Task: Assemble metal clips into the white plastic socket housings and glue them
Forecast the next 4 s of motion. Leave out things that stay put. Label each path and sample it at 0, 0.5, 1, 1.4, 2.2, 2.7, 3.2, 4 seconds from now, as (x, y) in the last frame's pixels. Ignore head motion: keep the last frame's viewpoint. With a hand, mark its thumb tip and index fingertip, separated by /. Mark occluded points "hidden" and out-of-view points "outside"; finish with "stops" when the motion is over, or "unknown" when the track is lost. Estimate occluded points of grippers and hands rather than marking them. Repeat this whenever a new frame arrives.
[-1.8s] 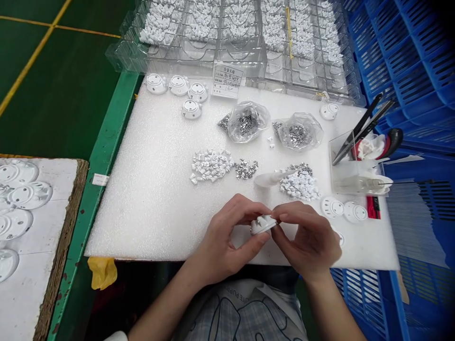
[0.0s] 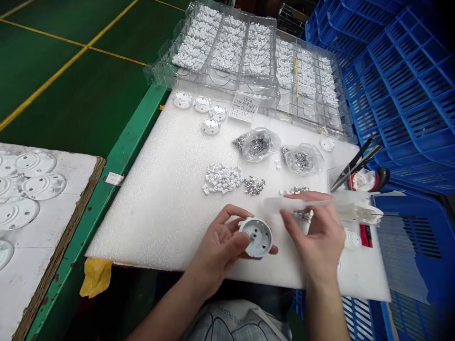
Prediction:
white round socket housing: (256, 238) (270, 237) (274, 238) (276, 240) stops
translucent glue bottle: (288, 205) (334, 224) (357, 226) (345, 238) (341, 237) stops
left hand: (259, 235)/(252, 224) (267, 221)/(260, 227) (274, 225)/(263, 227) (277, 227)/(265, 229) stops
right hand: (283, 207)/(287, 198) (378, 223)/(326, 208) (389, 213)/(351, 233) (352, 226)/(329, 250) (342, 224)/(327, 249) stops

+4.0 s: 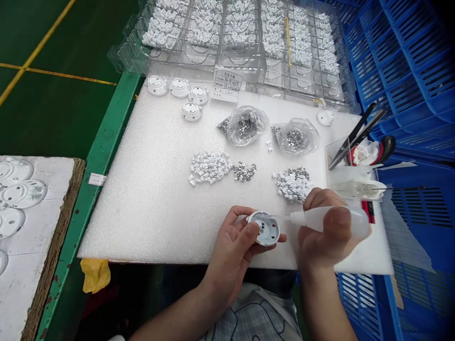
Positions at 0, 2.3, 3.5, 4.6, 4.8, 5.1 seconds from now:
translucent glue bottle: (329, 221) (269, 184) stops
thin metal rod: hidden (339, 221) (324, 211) (372, 203) (421, 202) (445, 203)
right hand: (330, 206)/(319, 232) (405, 207)/(375, 216) (379, 195)/(355, 207) outside/(440, 226) outside outside

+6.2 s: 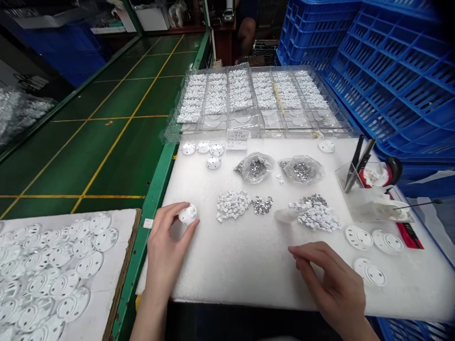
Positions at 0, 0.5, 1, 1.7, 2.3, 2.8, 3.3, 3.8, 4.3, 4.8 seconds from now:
white round socket housing: (188, 214) (186, 194) (185, 186) stops
white round socket housing: (369, 272) (369, 272) (367, 269) (334, 292) (275, 244) (276, 246) (276, 246) (277, 246) (276, 247) (281, 249)
small metal clip: hidden hidden hidden hidden hidden hidden (322, 240) (298, 246) (297, 246) (290, 247)
left hand: (196, 218)/(189, 205) (188, 200)/(186, 187) (219, 219)/(215, 202) (305, 286)/(319, 268) (269, 241)/(278, 240) (273, 241)/(279, 243) (273, 243)/(279, 242) (270, 243)/(278, 241) (272, 244)/(279, 241) (278, 248)/(284, 246)
right hand: (298, 257)/(288, 254) (299, 254)/(289, 251) (377, 275)/(374, 270) (335, 304)/(317, 265) (322, 193)/(318, 196) (308, 194)/(305, 198) (324, 237)/(325, 244) (310, 247)/(305, 249) (303, 248)/(298, 250) (290, 252)/(292, 254)

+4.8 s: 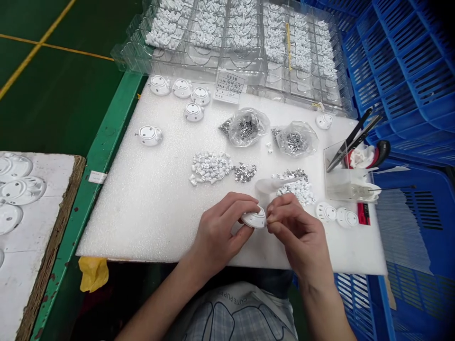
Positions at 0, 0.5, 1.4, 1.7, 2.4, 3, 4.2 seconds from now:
white round socket housing: (255, 218) (253, 218) (261, 225) (262, 226) (269, 233) (253, 219) (256, 219)
translucent glue bottle: (268, 185) (268, 185) (268, 185) (268, 185) (268, 185) (330, 189) (318, 214)
left hand: (253, 217)/(261, 215) (251, 215)/(260, 214) (261, 227)/(266, 220) (269, 236)/(273, 221) (277, 256)/(280, 230) (256, 216)/(248, 213) (257, 210)/(250, 210)
right hand: (265, 221)/(268, 223) (261, 222)/(261, 223) (267, 229)/(274, 228) (269, 225)/(275, 226) (274, 221)/(278, 222) (324, 189)/(313, 183) (311, 198)/(314, 229)

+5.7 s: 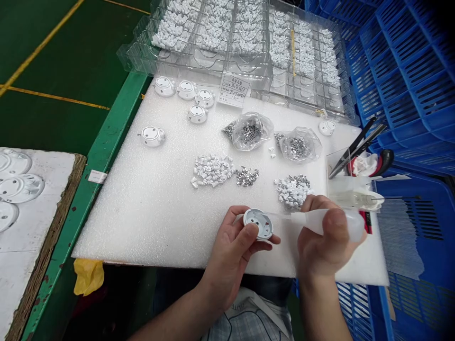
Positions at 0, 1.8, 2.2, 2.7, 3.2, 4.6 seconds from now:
white round socket housing: (257, 224) (257, 224) (257, 225) (258, 225) (256, 222) (222, 218)
translucent glue bottle: (327, 223) (271, 187) stops
thin metal rod: hidden (332, 218) (303, 211) (303, 212) hidden (386, 208)
left hand: (259, 216)/(253, 216) (255, 216)/(255, 220) (255, 216)/(256, 221) (255, 215)/(256, 220) (253, 214)/(257, 220) (230, 213)/(220, 213)
right hand: (330, 207)/(322, 236) (415, 214)/(381, 219) (335, 200)/(314, 208) (345, 203)/(320, 209) unknown

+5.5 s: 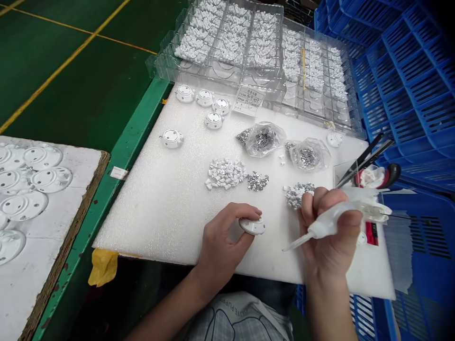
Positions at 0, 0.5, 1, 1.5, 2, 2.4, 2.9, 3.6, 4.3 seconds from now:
translucent glue bottle: (333, 220) (331, 230) (324, 229) (323, 228) (325, 228) (324, 229) (349, 201) (287, 169) hidden
right hand: (362, 211)/(327, 222) (338, 214)/(322, 239) (330, 213)/(318, 239) (331, 212)/(318, 239) (333, 212)/(319, 240) (333, 211)/(318, 240) (377, 200)/(322, 215) (281, 174)/(287, 168) (252, 188)/(249, 190)

